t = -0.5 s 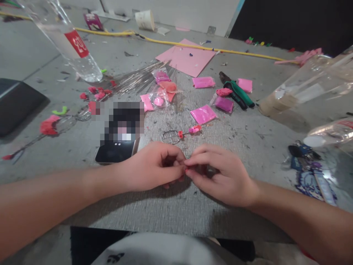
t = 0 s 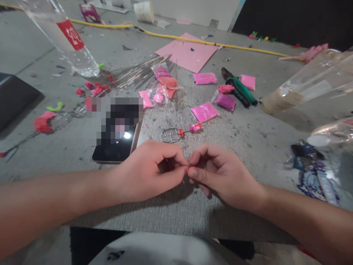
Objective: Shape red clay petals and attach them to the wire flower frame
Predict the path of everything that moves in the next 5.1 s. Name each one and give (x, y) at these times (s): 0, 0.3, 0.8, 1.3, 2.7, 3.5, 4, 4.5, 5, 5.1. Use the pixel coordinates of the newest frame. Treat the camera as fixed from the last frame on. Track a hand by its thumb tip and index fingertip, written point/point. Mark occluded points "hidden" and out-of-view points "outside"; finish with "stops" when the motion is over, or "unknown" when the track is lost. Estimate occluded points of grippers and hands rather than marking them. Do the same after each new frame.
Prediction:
tiny red clay petal: (188, 170) (195, 155) (203, 139) (204, 141) (204, 158) (208, 158) hidden hidden hidden hidden
left hand: (184, 170)/(183, 178) (184, 166)/(184, 168) (183, 174)/(188, 171) (190, 173)/(190, 177) (201, 153)/(205, 152) (202, 152)/(211, 151) (203, 155)/(211, 155) (205, 158)/(210, 154) stops
right hand: (185, 170)/(193, 167) (195, 155)/(200, 158) (205, 139)/(205, 148) (207, 143)/(205, 152) (203, 163)/(197, 166) (207, 160)/(204, 181) (203, 157)/(198, 176) (202, 158)/(193, 173) (202, 156)/(198, 173) (203, 155)/(202, 174)

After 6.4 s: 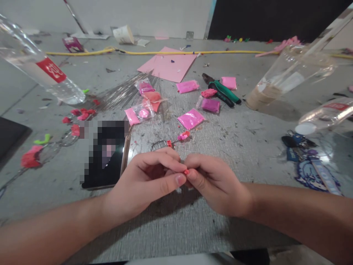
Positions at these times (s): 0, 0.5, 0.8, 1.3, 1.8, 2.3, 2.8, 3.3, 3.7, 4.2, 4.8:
small red clay flower bud: (186, 172) (186, 177) (187, 182) (186, 180) (189, 184) (190, 184) (190, 182) (190, 180) (190, 181) (189, 180) (184, 182)
left hand: (187, 179)/(187, 173) (186, 182)/(187, 182) (188, 187)/(190, 185) (186, 182)/(188, 187) (189, 188)/(190, 192) (190, 184)/(193, 188) (190, 184)/(192, 190) (190, 183)/(188, 190) (191, 183)/(189, 189) (190, 183)/(188, 188) (176, 182)/(182, 183)
right hand: (185, 175)/(185, 184) (187, 187)/(192, 189) (188, 187)/(191, 188) (196, 191)/(195, 192) (199, 188)/(193, 195) (197, 190)/(192, 197) (197, 189)/(193, 195) (197, 187)/(193, 194) (197, 187)/(192, 196) (200, 190)/(195, 194) (199, 172)/(200, 177)

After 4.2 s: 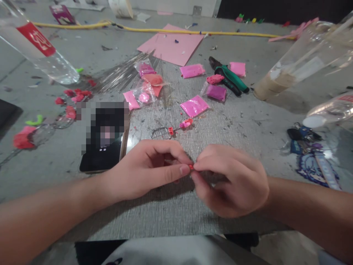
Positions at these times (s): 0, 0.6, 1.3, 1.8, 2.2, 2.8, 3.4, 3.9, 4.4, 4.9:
small red clay flower bud: (191, 167) (185, 169) (180, 172) (180, 172) (180, 172) (180, 172) (180, 172) hidden hidden hidden
small lump of red clay: hidden hidden (171, 152) (182, 163) (184, 160) hidden hidden hidden hidden hidden
left hand: (193, 169)/(190, 174) (176, 169)/(182, 171) (171, 154)/(172, 152) (186, 169)/(180, 168) (186, 165)/(180, 165) (175, 151)/(174, 152) (174, 150)/(173, 145) (183, 160)/(180, 167) (184, 163)/(182, 168) (181, 161)/(180, 168)
right hand: (202, 176)/(198, 180) (202, 159)/(203, 164) (200, 154)/(199, 160) (191, 168)/(186, 169) (189, 164)/(189, 170) (187, 151)/(185, 152) (190, 152)/(186, 153) (189, 162)/(188, 165) (185, 170)/(189, 171) (186, 167)/(177, 164)

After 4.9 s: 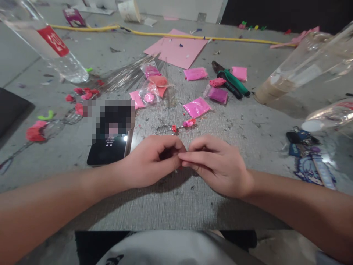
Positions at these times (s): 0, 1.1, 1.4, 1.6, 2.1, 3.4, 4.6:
tiny red clay petal: hidden (183, 156) hidden hidden hidden hidden (196, 146)
left hand: (183, 157)/(182, 165) (185, 155)/(180, 164) (187, 156)/(181, 164) (188, 155)/(181, 167) (187, 154)/(182, 164) (185, 155)/(180, 166) (181, 172)/(183, 168)
right hand: (188, 163)/(180, 160) (188, 160)/(183, 158) (190, 165)/(183, 163) (199, 162)/(200, 171) (197, 162)/(197, 166) (188, 164)/(179, 158) (196, 142)/(196, 148)

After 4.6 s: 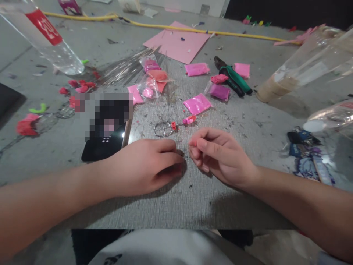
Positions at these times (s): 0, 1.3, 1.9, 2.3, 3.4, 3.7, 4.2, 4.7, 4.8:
small red clay flower bud: hidden (185, 160) (186, 163) (186, 163) (189, 169) (190, 170) (191, 170) (191, 168) (191, 165)
tiny red clay petal: (196, 144) (202, 182) (201, 178) (200, 171) hidden hidden hidden hidden hidden
left hand: (179, 170)/(181, 167) (186, 169)/(184, 163) (188, 169)/(181, 164) (187, 169)/(188, 170) (191, 179)/(192, 174) (191, 179)/(192, 175) (192, 174)/(196, 176) (192, 171)/(194, 174) (191, 169)/(193, 173)
right hand: (196, 140)/(196, 147) (202, 187)/(187, 177) (203, 184)/(188, 178) (201, 174)/(192, 177) (195, 174)/(199, 185) (194, 175)/(199, 185) (194, 174)/(198, 183) (193, 173)/(199, 176) (194, 171)/(197, 175)

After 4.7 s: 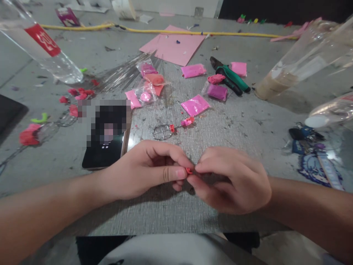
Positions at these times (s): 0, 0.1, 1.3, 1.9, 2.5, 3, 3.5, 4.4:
small red clay flower bud: (189, 171) (189, 168) (185, 175) (186, 175) (183, 176) (181, 172) (179, 169) hidden
small lump of red clay: hidden hidden hidden hidden hidden hidden (170, 149) (180, 160)
left hand: (190, 174)/(192, 177) (190, 172)/(192, 176) (183, 179)/(187, 182) (183, 184)/(194, 185) (180, 179)/(190, 185) (177, 159)/(173, 162) (165, 151)/(167, 147) (182, 164)/(186, 163)
right hand: (191, 176)/(197, 179) (192, 174)/(195, 178) (191, 177)/(189, 183) (192, 179)/(194, 182) (197, 175)/(197, 180) (198, 160)/(199, 165) (199, 156)/(198, 161) (187, 161)/(189, 167)

